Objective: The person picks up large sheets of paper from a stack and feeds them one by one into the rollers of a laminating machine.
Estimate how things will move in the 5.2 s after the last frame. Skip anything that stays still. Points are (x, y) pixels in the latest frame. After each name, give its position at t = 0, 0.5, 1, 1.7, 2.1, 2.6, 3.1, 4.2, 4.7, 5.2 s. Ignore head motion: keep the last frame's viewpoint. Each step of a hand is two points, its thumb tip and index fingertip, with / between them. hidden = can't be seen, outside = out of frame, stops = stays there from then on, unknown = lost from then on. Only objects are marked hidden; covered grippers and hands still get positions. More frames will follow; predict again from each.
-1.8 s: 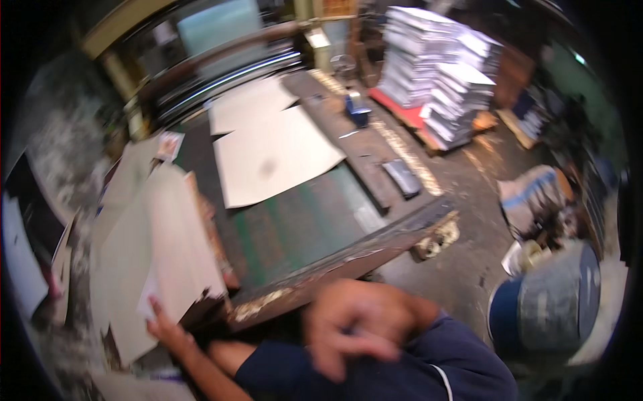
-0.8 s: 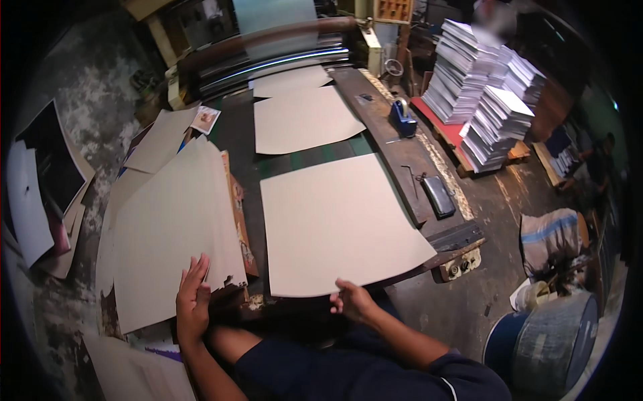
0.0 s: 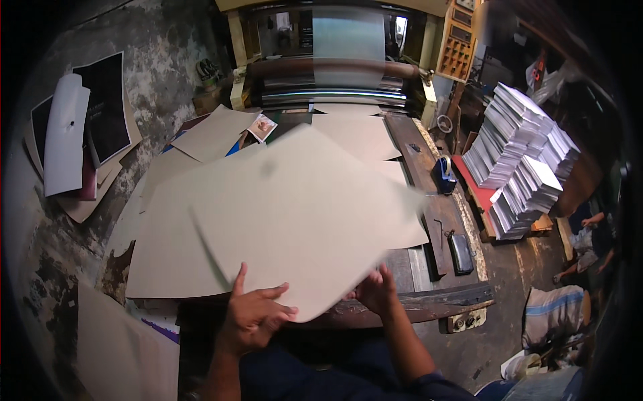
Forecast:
large beige paper sheet: (301, 221) (353, 282) (367, 268) (370, 141) stops
large beige paper sheet: (171, 241) (171, 241) (171, 241) (171, 241) (171, 241) (292, 227) (352, 275) (363, 222) (388, 208) (388, 208)
left hand: (286, 312)/(287, 311) outside outside (269, 360)/(260, 273) (261, 303)/(242, 263) (275, 324)/(278, 311) (379, 388)/(384, 341) (243, 285)/(240, 266) (234, 275)/(231, 266) (217, 269)/(210, 260)
right hand: (380, 260)/(353, 256) (365, 341)/(357, 344) (374, 317)/(361, 322) (381, 288)/(374, 286) outside (369, 299)/(350, 287) (364, 334)/(356, 341) (370, 276)/(357, 283) (368, 258)/(346, 251) (323, 294)/(310, 289)

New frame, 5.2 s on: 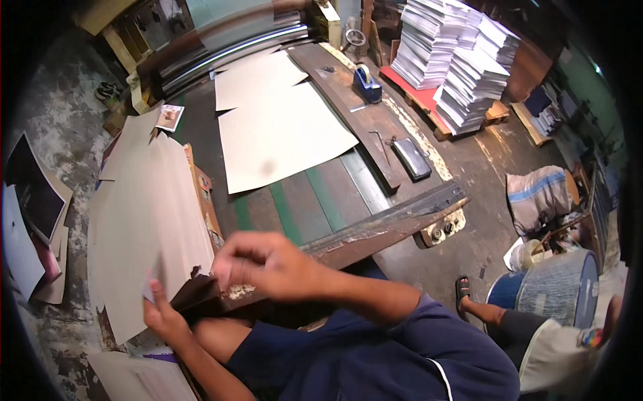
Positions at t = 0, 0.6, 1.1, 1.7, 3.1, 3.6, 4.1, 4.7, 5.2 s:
large beige paper sheet: (136, 236) (296, 213) (302, 189) (216, 72) stops
large beige paper sheet: hidden (139, 235) (137, 235) (152, 209) (310, 218) (301, 185) (248, 92) stops
large beige paper sheet: hidden hidden hidden hidden (124, 240) (128, 239) (186, 203) (320, 245) (309, 223)
left hand: (152, 281)/(148, 274) (209, 295)/(166, 258) (160, 278)/(169, 266) (176, 292)/(173, 280) (171, 276)/(175, 270) (168, 278)/(173, 275) (230, 314)/(229, 299) (200, 286)/(176, 273) (194, 279)/(174, 271)
right hand: (223, 271)/(216, 269) (313, 262)/(309, 272) (311, 234)/(306, 246) (321, 218)/(316, 214) (337, 270)/(332, 273) (328, 236)/(325, 238) (333, 225)/(309, 216) (353, 302)/(345, 311) (354, 278)/(340, 289)

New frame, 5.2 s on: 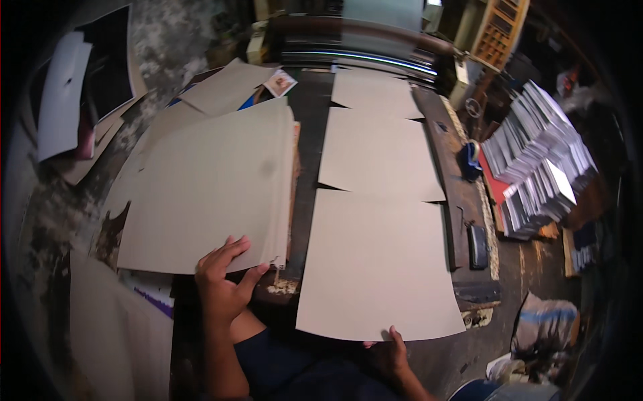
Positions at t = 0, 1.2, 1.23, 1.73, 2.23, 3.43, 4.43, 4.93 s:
large beige paper sheet: (382, 263) (407, 87) stops
large beige paper sheet: (206, 190) (199, 179) (209, 178) (195, 187) (208, 172) (389, 212) (406, 164) (406, 164)
large beige paper sheet: hidden hidden hidden hidden hidden (202, 188) (375, 258) (388, 273)
left hand: (265, 266)/(245, 246) (223, 248)/(227, 253) (228, 251)/(227, 255) (259, 260)/(249, 253) (182, 246)/(182, 229) (225, 252)/(231, 247) (257, 274)/(245, 248) (244, 269)/(235, 254)
right hand: (391, 327)/(371, 330) (237, 101)/(237, 100) (228, 105)/(230, 100) (333, 187)/(337, 167) (400, 234)/(387, 229) (382, 256)/(365, 262) (379, 308)/(368, 314) (376, 327)/(362, 330)

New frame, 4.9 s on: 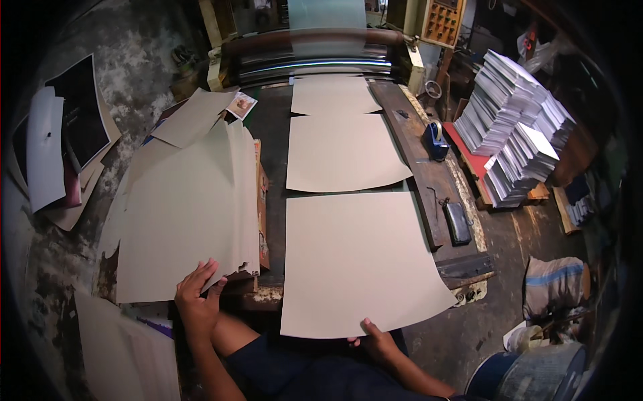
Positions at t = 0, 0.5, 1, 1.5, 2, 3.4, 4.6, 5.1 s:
large beige paper sheet: (359, 263) (339, 230) (313, 90) stops
large beige paper sheet: (179, 216) (174, 221) (246, 214) (344, 256) (358, 270) (327, 84) stops
large beige paper sheet: hidden hidden (179, 214) (179, 214) (179, 214) (172, 205) (355, 264) (340, 237)
left hand: (223, 277)/(214, 265) (213, 279)/(213, 279) (258, 323)/(256, 317) (233, 283)/(217, 264) (225, 280)/(214, 265) (175, 284)/(192, 274) (227, 275)/(218, 265) (230, 283)/(219, 272)
right hand: (366, 318)/(354, 324) (375, 285)/(363, 288) (394, 277)/(374, 263) (373, 310)/(368, 314) (374, 335)/(364, 337) (371, 264)/(366, 261) (371, 332)/(361, 333) (372, 303)/(357, 309)

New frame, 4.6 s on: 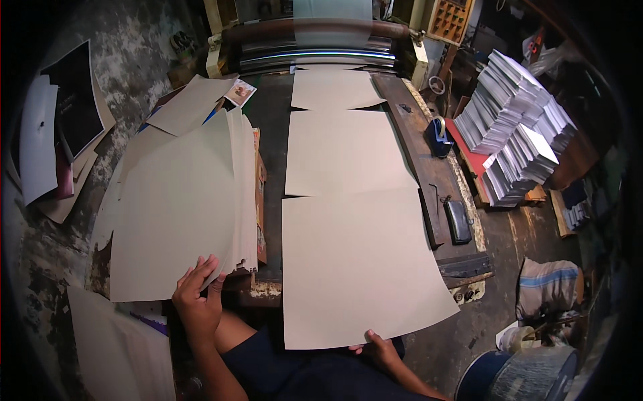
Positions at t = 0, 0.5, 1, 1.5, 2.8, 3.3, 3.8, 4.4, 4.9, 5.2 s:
large beige paper sheet: (362, 266) (354, 242) (362, 77) stops
large beige paper sheet: (173, 211) (173, 211) (169, 209) (292, 213) (358, 243) (356, 219) (356, 219) (356, 219) (359, 151) (363, 139)
large beige paper sheet: hidden hidden hidden (144, 229) (173, 210) (160, 199) (321, 230) (358, 272) (371, 265) (372, 250)
left hand: (223, 273)/(213, 262) (226, 282)/(215, 269) (183, 273)/(193, 266) (262, 333)/(265, 323) (213, 266)/(216, 263) (168, 272)/(182, 259) (293, 349)/(290, 331) (254, 280)/(233, 257) (311, 157)/(286, 161) (300, 144)/(290, 155)
right hand: (369, 329)/(358, 330) (370, 300)/(355, 306) (371, 288)/(371, 278) (394, 285)/(370, 267) (373, 298)/(357, 302) (374, 294)/(376, 283) (392, 288)/(375, 275) (366, 325)/(355, 330) (358, 335)/(347, 340) (355, 329)/(343, 335)

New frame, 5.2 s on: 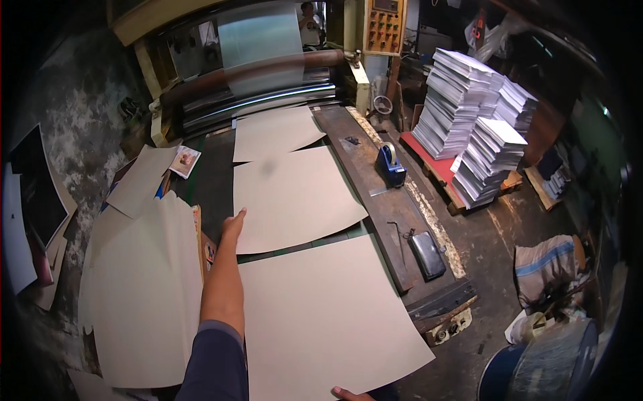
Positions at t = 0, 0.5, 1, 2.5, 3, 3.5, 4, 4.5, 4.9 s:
large beige paper sheet: (294, 198) (214, 160) (214, 160) (214, 160) (214, 160) (214, 160) (214, 160) hidden hidden
large beige paper sheet: (327, 316) (307, 289) (303, 263) (214, 327) stops
large beige paper sheet: (143, 291) (143, 291) (143, 291) (112, 311) (235, 313) (300, 295) (290, 235) (325, 229) (325, 229)
large beige paper sheet: hidden hidden hidden hidden (104, 346) (104, 346) (108, 329) (164, 344) (283, 332)
left hand: (241, 209)/(236, 221) (226, 226)/(204, 236) (240, 246)/(216, 251) (117, 367)/(136, 360) outside/(223, 393) (182, 372)/(175, 349) (171, 355)/(170, 351) outside/(220, 391) (195, 372)/(169, 347)
right hand: (333, 387)/(324, 394) (327, 349)/(315, 356) (346, 367)/(340, 362) (305, 391)/(306, 377) (296, 349)/(290, 354) (303, 347)/(300, 354) (298, 277)/(293, 284) (290, 313)/(272, 315) (317, 363)/(313, 369)

